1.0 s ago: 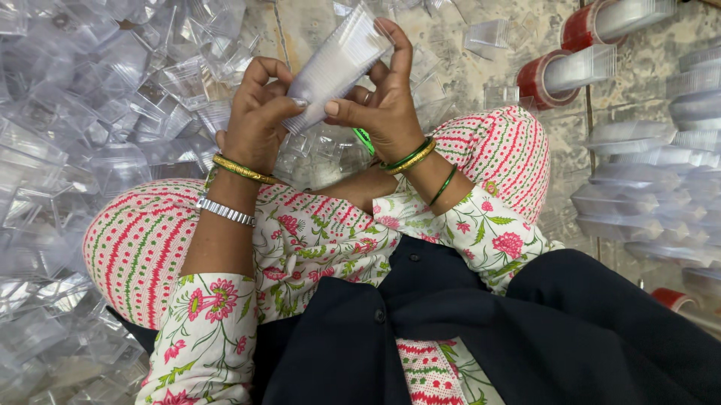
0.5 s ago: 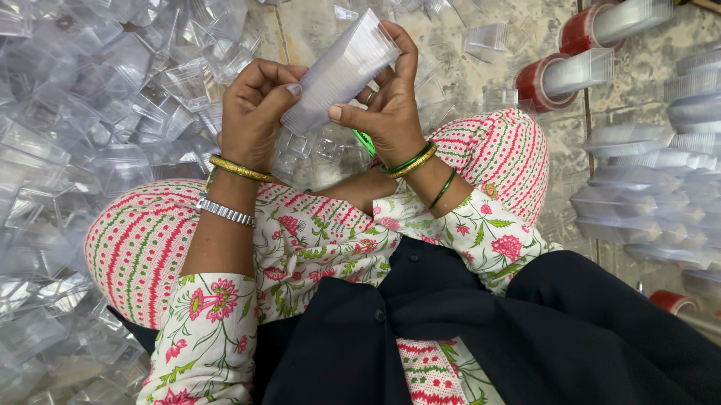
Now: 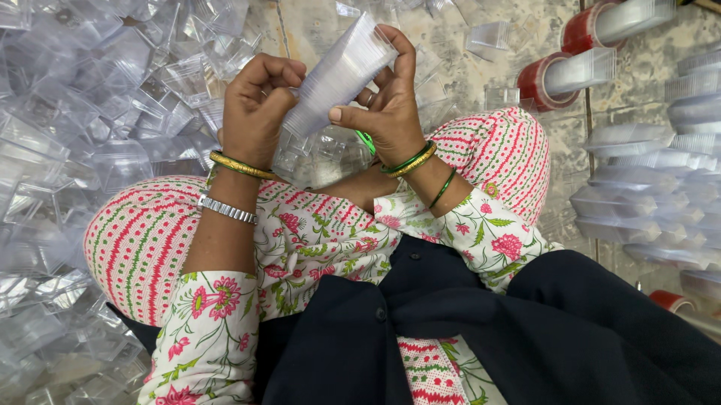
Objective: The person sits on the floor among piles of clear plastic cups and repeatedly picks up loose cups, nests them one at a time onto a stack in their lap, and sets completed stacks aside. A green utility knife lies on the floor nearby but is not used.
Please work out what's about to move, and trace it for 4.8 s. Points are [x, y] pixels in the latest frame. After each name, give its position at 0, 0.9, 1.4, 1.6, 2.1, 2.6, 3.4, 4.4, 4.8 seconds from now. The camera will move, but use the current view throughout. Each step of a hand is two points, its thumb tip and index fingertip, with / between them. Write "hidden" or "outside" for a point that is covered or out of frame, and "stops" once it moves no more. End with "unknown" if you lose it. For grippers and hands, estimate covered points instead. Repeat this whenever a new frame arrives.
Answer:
stack of clear plastic cups: [339, 74] [333, 81] [333, 84] [329, 88] [325, 93] [322, 100] [318, 107] [314, 112] [310, 117]
right hand: [333, 116]/[382, 29] [327, 123]/[369, 34] [327, 122]/[368, 37] [326, 125]/[364, 39] [324, 128]/[358, 42] [320, 134]/[351, 50] [318, 140]/[343, 57] [316, 146]/[337, 64] [313, 150]/[331, 68]

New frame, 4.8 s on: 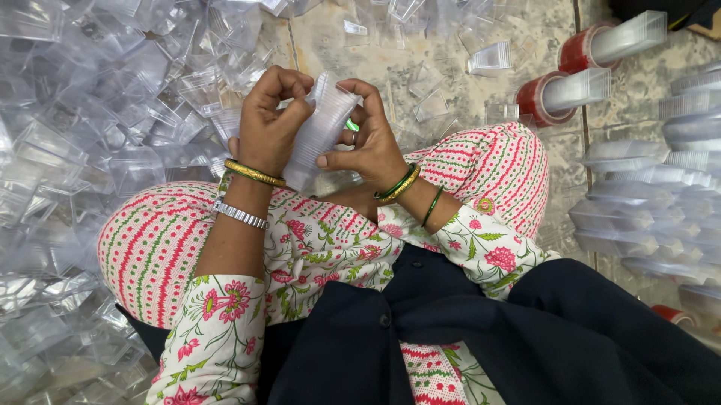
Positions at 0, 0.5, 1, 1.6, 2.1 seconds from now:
stack of clear plastic cups: [319, 129] [317, 132] [316, 132] [311, 144] [310, 136]
clear plastic cup: hidden hidden hidden [327, 100] [378, 80]
left hand: [310, 104]/[299, 100] [308, 105]/[305, 88] [307, 100]/[303, 85] [309, 111]/[314, 113] [303, 98]/[295, 82]
right hand: [321, 162]/[340, 84] [322, 163]/[340, 86] [320, 166]/[337, 87] [334, 120]/[333, 118] [366, 85]/[372, 72]

